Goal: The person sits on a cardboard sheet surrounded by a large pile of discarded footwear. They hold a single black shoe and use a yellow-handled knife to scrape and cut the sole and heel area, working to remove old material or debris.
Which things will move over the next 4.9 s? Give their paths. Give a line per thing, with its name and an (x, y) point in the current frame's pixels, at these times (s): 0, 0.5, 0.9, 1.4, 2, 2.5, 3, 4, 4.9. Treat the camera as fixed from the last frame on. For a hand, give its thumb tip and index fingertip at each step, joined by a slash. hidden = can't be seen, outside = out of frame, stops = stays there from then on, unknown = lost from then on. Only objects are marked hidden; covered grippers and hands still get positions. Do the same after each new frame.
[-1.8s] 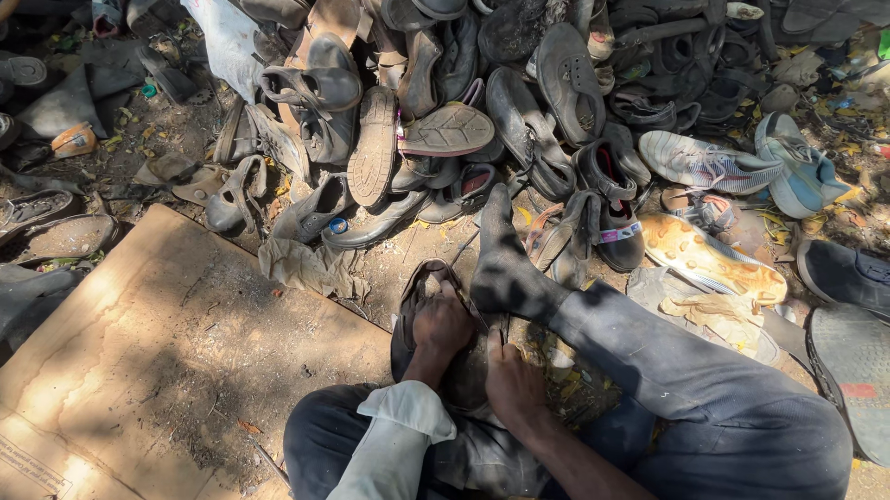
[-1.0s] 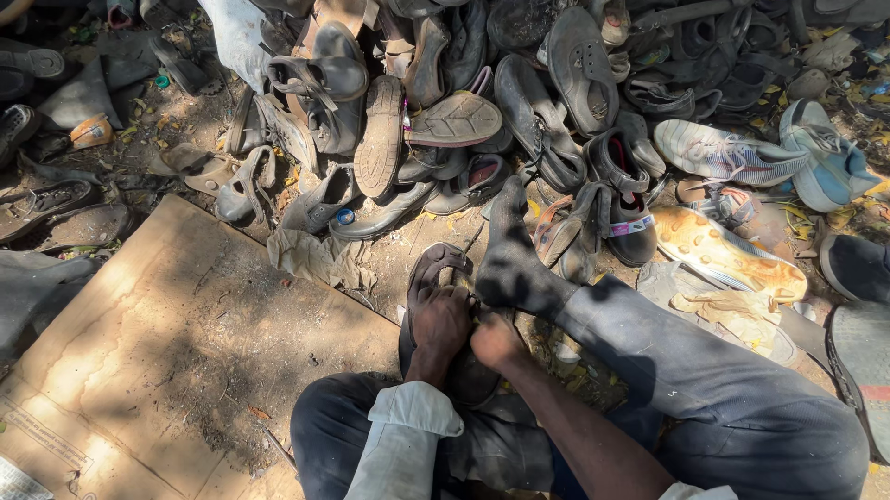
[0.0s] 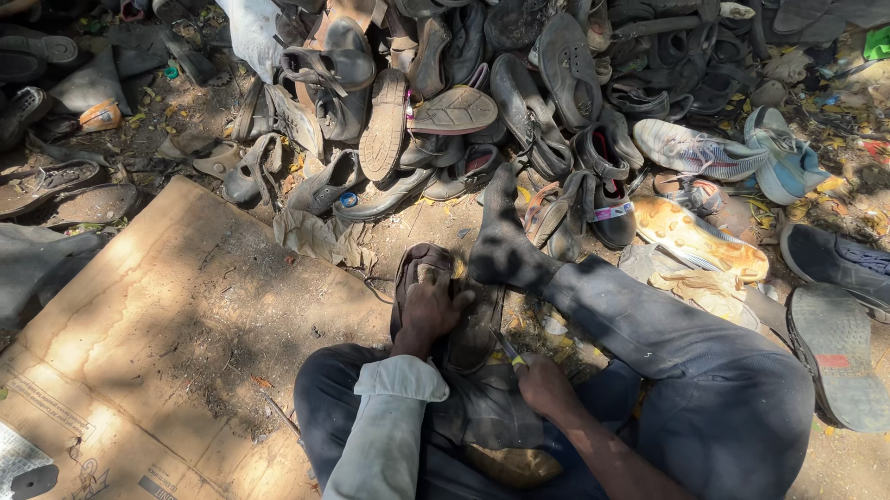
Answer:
yellow-handled knife: (512, 353) (497, 342) (462, 328) (465, 319) (503, 299) (484, 301) (466, 325) (490, 301) (492, 343)
dark brown shoe upper: (424, 285) (415, 292) (522, 207) hidden hidden hidden hidden hidden hidden
worn black shoe: (324, 185) (324, 185) (324, 185) (324, 185) (324, 185) (324, 185) (315, 177) (440, 292) (446, 299)
left hand: (467, 292)/(446, 276) (442, 302)/(440, 296) (538, 271)/(543, 255) (544, 324)/(528, 309) (431, 314)/(417, 324) (161, 159)/(168, 159) (337, 179)/(339, 179) (446, 318)/(446, 321) (451, 323)/(453, 322)
right hand: (513, 369)/(519, 371) (503, 346)/(500, 335) (484, 355)/(486, 350) (494, 347)/(496, 340) (511, 325)/(508, 314) (498, 325)/(492, 319) (483, 343)/(480, 336) (502, 331)/(504, 315) (498, 360)/(499, 353)

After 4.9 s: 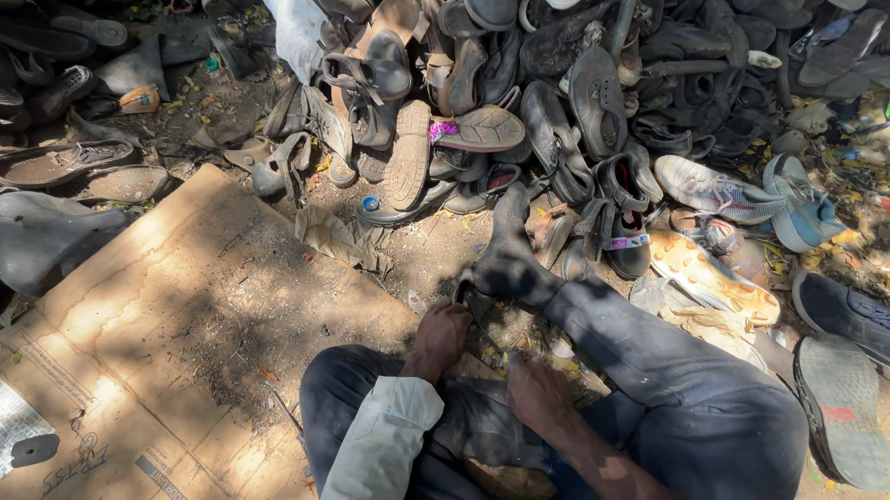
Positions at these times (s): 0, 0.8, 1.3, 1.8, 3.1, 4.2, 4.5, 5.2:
yellow-handled knife: (509, 356) (480, 374) (513, 371) (514, 365) (515, 351) (507, 345) (499, 350) (510, 341)
worn black shoe: (466, 308) (475, 318) (510, 328) (521, 332) (532, 326) (484, 319) (480, 319) (486, 298)
left hand: (470, 332)/(471, 331) (479, 328)/(476, 324) (517, 333)/(523, 341) (516, 330)/(521, 334) (533, 311)/(526, 308) (492, 304)/(491, 307) (488, 298)/(489, 301) (496, 324)/(487, 299)
right hand: (513, 373)/(515, 367) (482, 384)/(478, 390) (506, 379)/(501, 385) (505, 370)/(500, 375) (510, 357)/(505, 361) (507, 358)/(511, 356) (501, 365)/(508, 356) (517, 359)/(518, 352)

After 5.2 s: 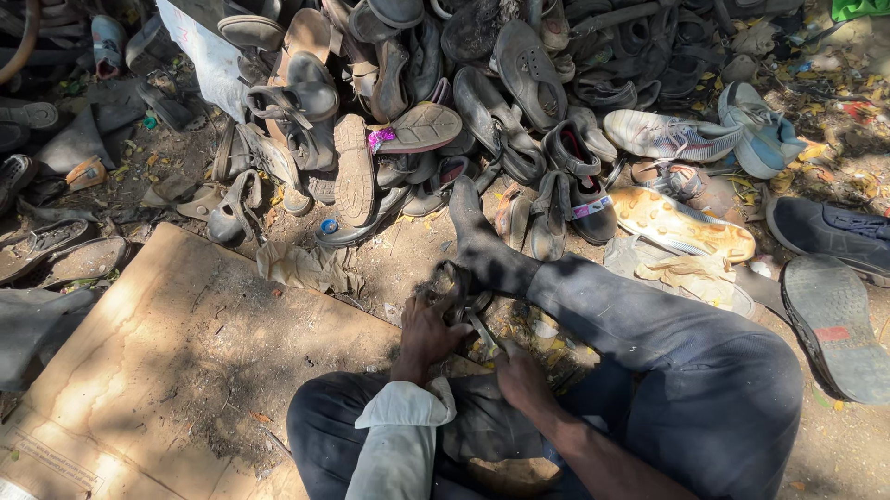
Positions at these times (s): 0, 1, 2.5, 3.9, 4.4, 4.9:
yellow-handled knife: (485, 335) (485, 345) (476, 378) (467, 364) (487, 357) (484, 311)
worn black shoe: (451, 299) (461, 305) (465, 315) (463, 320) (456, 319) (455, 331)
left hand: (465, 322)/(453, 299) (471, 304)/(465, 294) (467, 334)/(457, 337) (434, 343)/(421, 337) (455, 304)/(449, 310) (458, 294)/(450, 301)
right hand: (495, 351)/(497, 343) (491, 359)/(486, 352) (481, 390)/(474, 392) (470, 382)/(470, 369) (495, 367)/(497, 349) (498, 327)/(498, 318)

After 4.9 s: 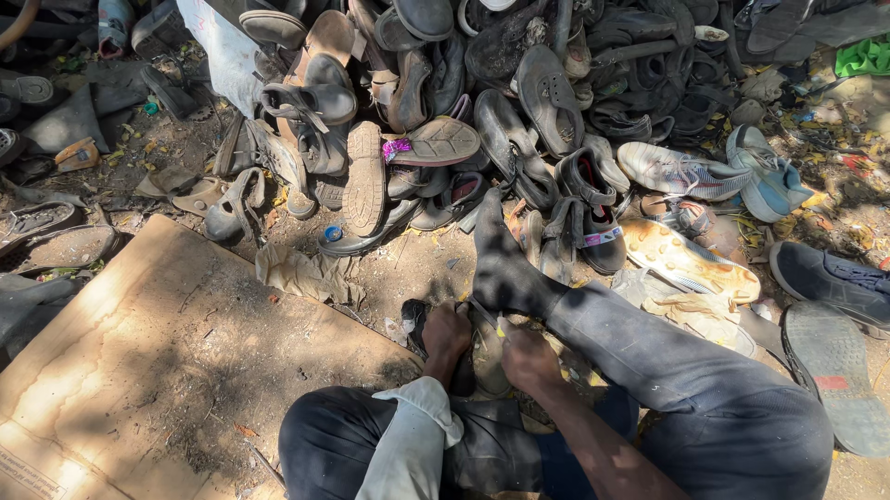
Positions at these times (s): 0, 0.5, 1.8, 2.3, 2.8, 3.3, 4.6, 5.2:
yellow-handled knife: (492, 322) (490, 332) (515, 428) (501, 409) (523, 351) (512, 342) (511, 362) (516, 355)
worn black shoe: (462, 340) (459, 334) (493, 348) (493, 348) (495, 336) outside hidden hidden
cut black shoe upper: hidden hidden (450, 391) (713, 346) hidden hidden hidden hidden
tan-soled shoe: (363, 178) (363, 178) (363, 178) (363, 178) (363, 178) (363, 178) (431, 312) (446, 323)
left hand: (467, 303)/(458, 309) (466, 303)/(459, 310) (415, 377)/(414, 373) (620, 338)/(614, 334) (487, 342)/(476, 347) (69, 219)/(94, 201) (411, 313)/(404, 294) (458, 327)/(454, 333)
right hand: (506, 340)/(506, 330) (491, 339)/(490, 331) (534, 420)/(517, 407) (519, 418)/(510, 396) (541, 377)/(536, 356) (527, 342)/(521, 324) (483, 286)/(481, 275) (530, 378)/(532, 368)

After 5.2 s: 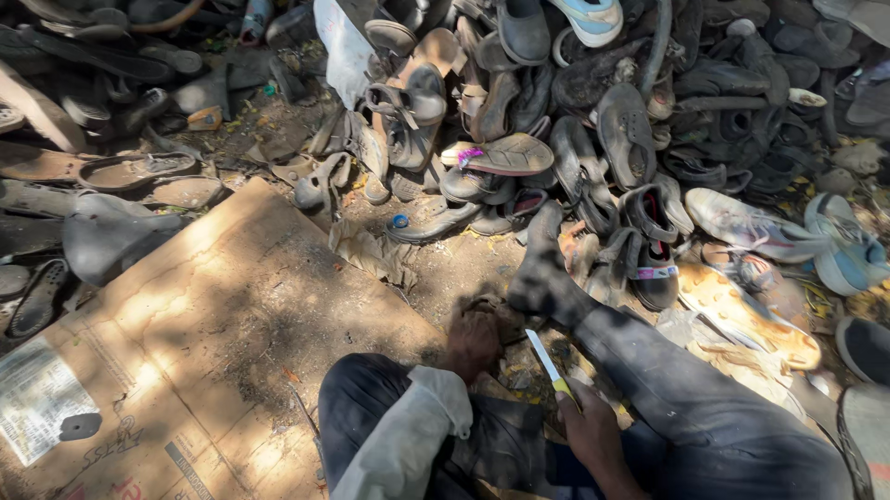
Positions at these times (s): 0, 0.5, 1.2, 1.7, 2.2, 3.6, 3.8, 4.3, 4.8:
yellow-handled knife: (549, 365) (499, 315) (507, 335) (516, 349) (516, 376) (538, 389) (541, 379) (549, 372) (545, 363)
tan-soled shoe: (487, 322) (485, 315) (503, 315) (506, 320) (507, 328) (559, 340) (558, 347) (555, 339) (515, 327)
left hand: (497, 327)/(492, 333) (494, 335)/(493, 333) (499, 336)/(496, 335) (506, 341)/(498, 335) (509, 340)/(503, 338) (565, 321)/(565, 323) (573, 333)/(575, 334) (539, 354)/(539, 345) (542, 351)/(534, 343)
right hand: (559, 389)/(562, 381) (511, 335)/(518, 338) (516, 353)/(518, 364) (526, 371)/(529, 364) (521, 395)/(521, 411) (530, 395)/(528, 394) (525, 377)/(526, 380) (544, 383)/(542, 385) (541, 370)/(547, 360)

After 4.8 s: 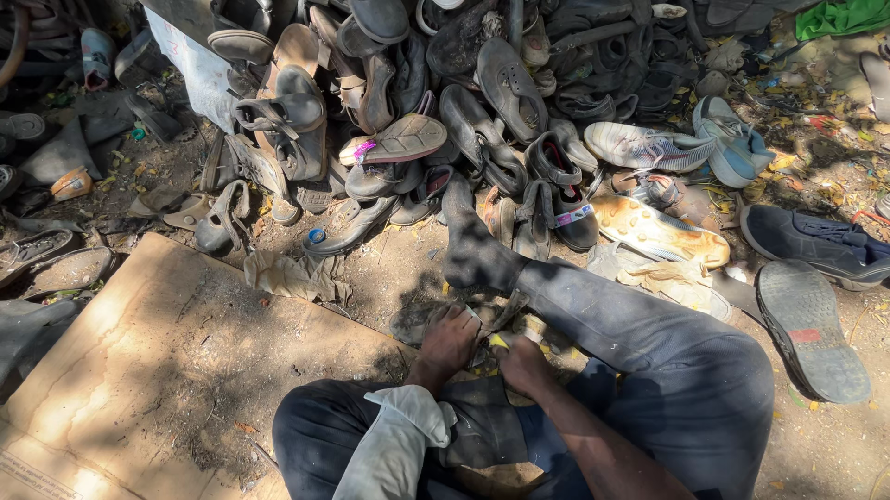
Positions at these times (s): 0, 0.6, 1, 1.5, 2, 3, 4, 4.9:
yellow-handled knife: (495, 340) (482, 321) (475, 335) (464, 380) (486, 346) (480, 397) (510, 405) (494, 386)
tan-soled shoe: (452, 318) (449, 331) (446, 324) (424, 313) (445, 297) (450, 321) (467, 321) (474, 323)
left hand: (483, 332)/(475, 327) (469, 309)/(462, 311) (465, 307)/(461, 310) (426, 290)/(434, 305) (477, 319)/(452, 299) (446, 304)/(445, 311) (501, 333)/(491, 354) (494, 337)/(497, 355)
right hand: (492, 348)/(497, 336) (485, 331)/(497, 332) (481, 352)/(484, 351) (464, 390)/(467, 377) (489, 358)/(496, 348) (484, 419)/(488, 421) (503, 423)/(505, 435) (483, 392)/(480, 401)

